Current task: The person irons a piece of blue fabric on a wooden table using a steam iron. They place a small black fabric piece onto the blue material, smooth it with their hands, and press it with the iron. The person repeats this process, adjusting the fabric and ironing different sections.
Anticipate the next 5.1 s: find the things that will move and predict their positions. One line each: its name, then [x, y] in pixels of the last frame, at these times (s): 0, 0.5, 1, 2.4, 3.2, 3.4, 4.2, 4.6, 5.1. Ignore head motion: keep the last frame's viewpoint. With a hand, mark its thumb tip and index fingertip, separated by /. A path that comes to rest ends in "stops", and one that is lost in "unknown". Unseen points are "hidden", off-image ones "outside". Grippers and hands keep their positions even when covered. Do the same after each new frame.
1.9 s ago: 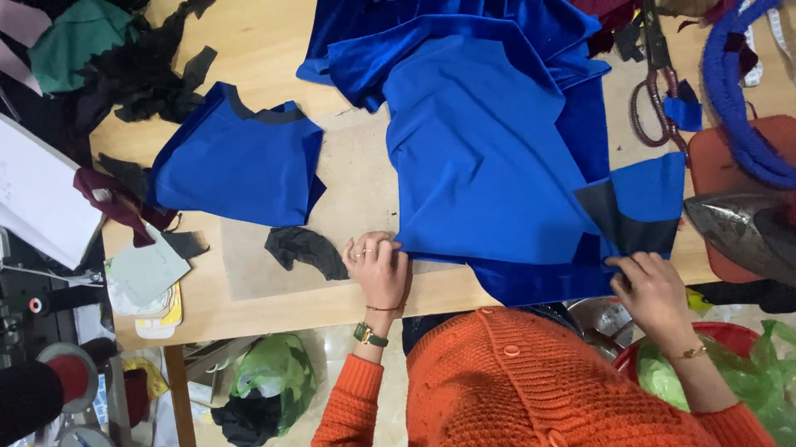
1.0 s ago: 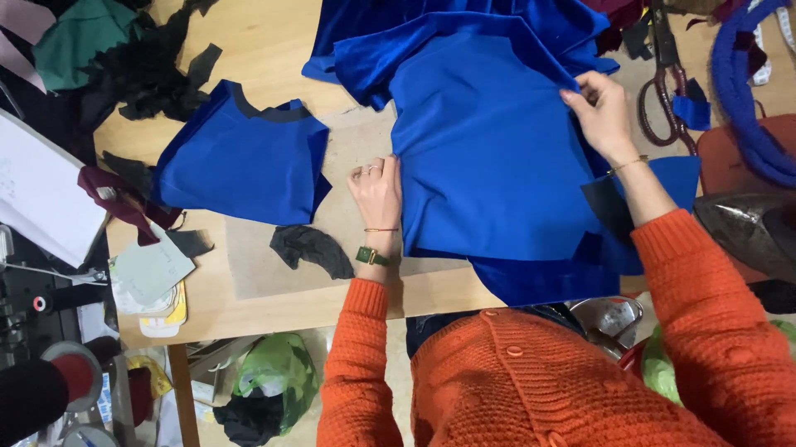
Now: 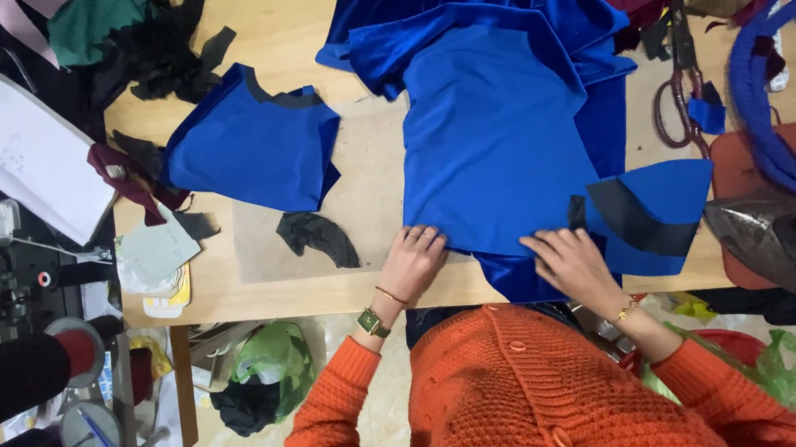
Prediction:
curved black fabric strip: [634, 226] [634, 226] [634, 226] [634, 226] [634, 226] [620, 223] [568, 211] [570, 217] [558, 239]
left hand: [447, 255]/[444, 239] [443, 248]/[444, 241] [457, 249]/[447, 234] [523, 222]/[507, 182] [540, 279]/[534, 263] [558, 285]/[564, 254] [537, 231]/[533, 206] [543, 232]/[542, 231] [498, 241]/[493, 242]
right hand: [534, 258]/[521, 239] [553, 250]/[549, 239] [545, 262]/[549, 249] [669, 248]/[688, 233] [601, 159]/[606, 136] [581, 186]/[587, 165] [625, 170]/[564, 159] [570, 210]/[584, 170] [576, 229]/[591, 212]

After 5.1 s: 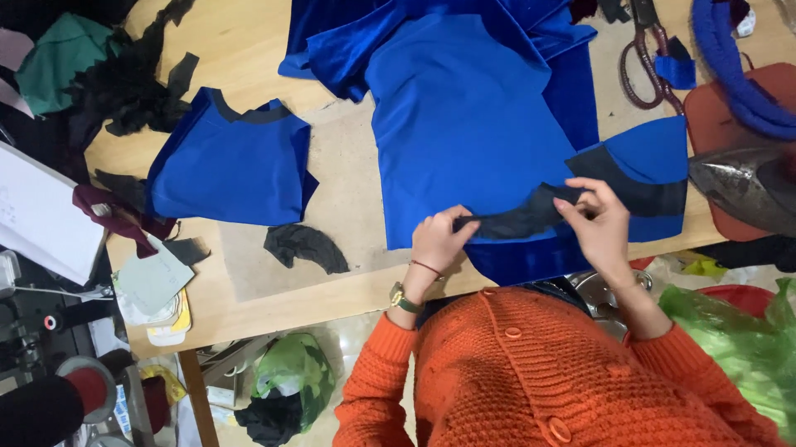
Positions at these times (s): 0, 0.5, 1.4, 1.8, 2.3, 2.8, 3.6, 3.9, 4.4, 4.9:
left hand: [480, 225]/[476, 228] [478, 230]/[465, 231] [458, 223]/[449, 226] [492, 251]/[492, 235] [475, 253]/[467, 236] [487, 261]/[484, 238] [481, 222]/[470, 223] [478, 226]/[469, 220] [491, 236]/[490, 221] [505, 262]/[500, 233]
right hand: [557, 203]/[569, 183] [560, 184]/[567, 159] [514, 258]/[503, 221] [514, 255]/[504, 217] [515, 245]/[509, 206] [515, 244]/[508, 206] [514, 245]/[508, 207] [514, 246]/[508, 207] [514, 246]/[507, 207] [528, 242]/[521, 200]

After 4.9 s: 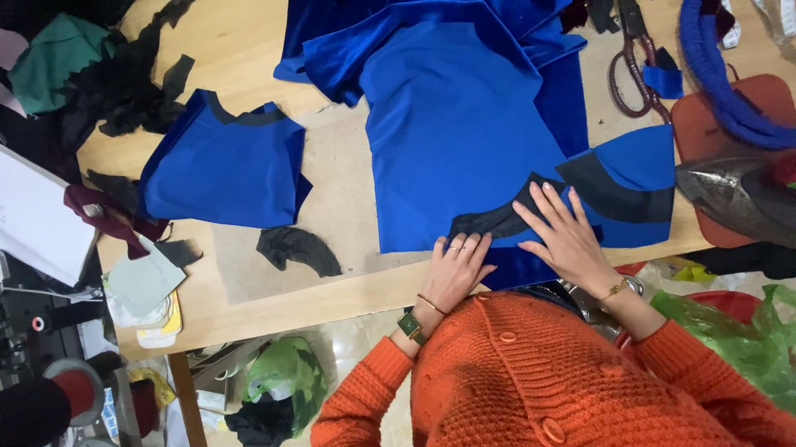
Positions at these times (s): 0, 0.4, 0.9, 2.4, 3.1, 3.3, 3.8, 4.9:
steam iron: [745, 195] [745, 195] [745, 195] [745, 195] [762, 202] [770, 203] [658, 200] [659, 195]
left hand: [495, 265]/[491, 236] [482, 272]/[473, 236] [483, 266]/[465, 234] [533, 217]/[551, 188] [528, 222]/[545, 192] [530, 218]/[550, 193] [531, 220]/[553, 199] [539, 230]/[548, 195]
right hand: [518, 245]/[512, 204] [522, 240]/[516, 200] [517, 242]/[510, 201] [559, 217]/[558, 176] [765, 203]/[769, 193] [788, 199]/outside [647, 209]/[652, 162] [648, 202]/[664, 162]

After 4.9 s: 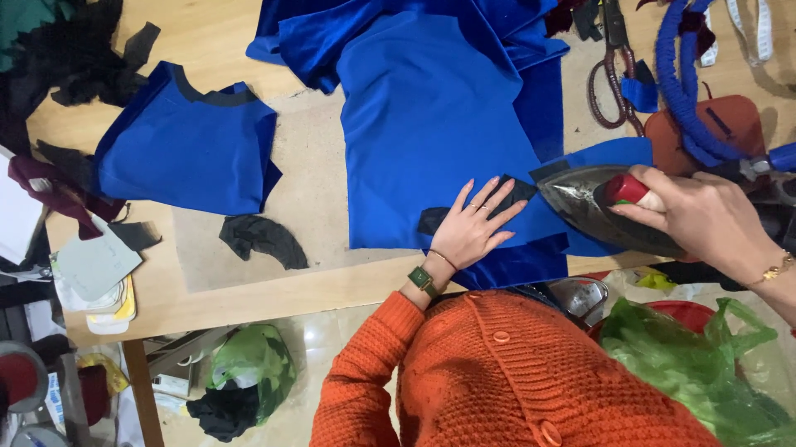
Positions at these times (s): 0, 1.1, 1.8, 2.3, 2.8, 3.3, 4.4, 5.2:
steam iron: [632, 209] [607, 210] [555, 198] [542, 197] [518, 195] [513, 203] [513, 203] [518, 195]
left hand: [515, 235]/[526, 200] [480, 273]/[473, 224] [468, 272]/[457, 225] [463, 270]/[451, 225] [448, 264]/[427, 221] [425, 256]/[408, 222] [414, 223]/[396, 222] [420, 214]/[421, 207]
right hand: [622, 214]/[640, 176] [598, 215]/[611, 175] [544, 214]/[554, 179] [534, 220]/[535, 190] [514, 229]/[501, 190] [439, 216]/[430, 193] [418, 191]/[417, 181] [525, 234]/[491, 182]

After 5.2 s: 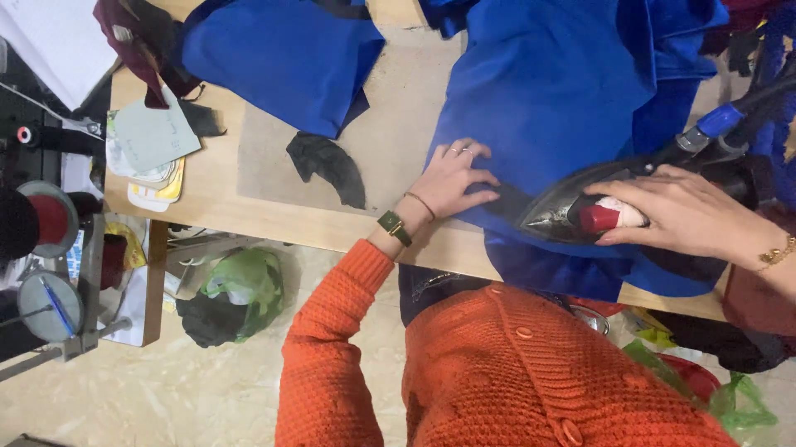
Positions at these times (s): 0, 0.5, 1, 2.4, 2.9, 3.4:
steam iron: [609, 206] [617, 216] [580, 216] [571, 213] [571, 213] [543, 204]
left hand: [496, 193]/[495, 186] [483, 199]/[495, 184] [479, 199]/[494, 185] [431, 176]/[425, 177] [424, 180]/[417, 160] [428, 189]/[418, 166]
right hand: [604, 246]/[586, 184] [612, 254]/[596, 203] [562, 241]/[575, 195] [553, 227]/[583, 198] [553, 231]/[581, 195] [513, 213]/[551, 187]

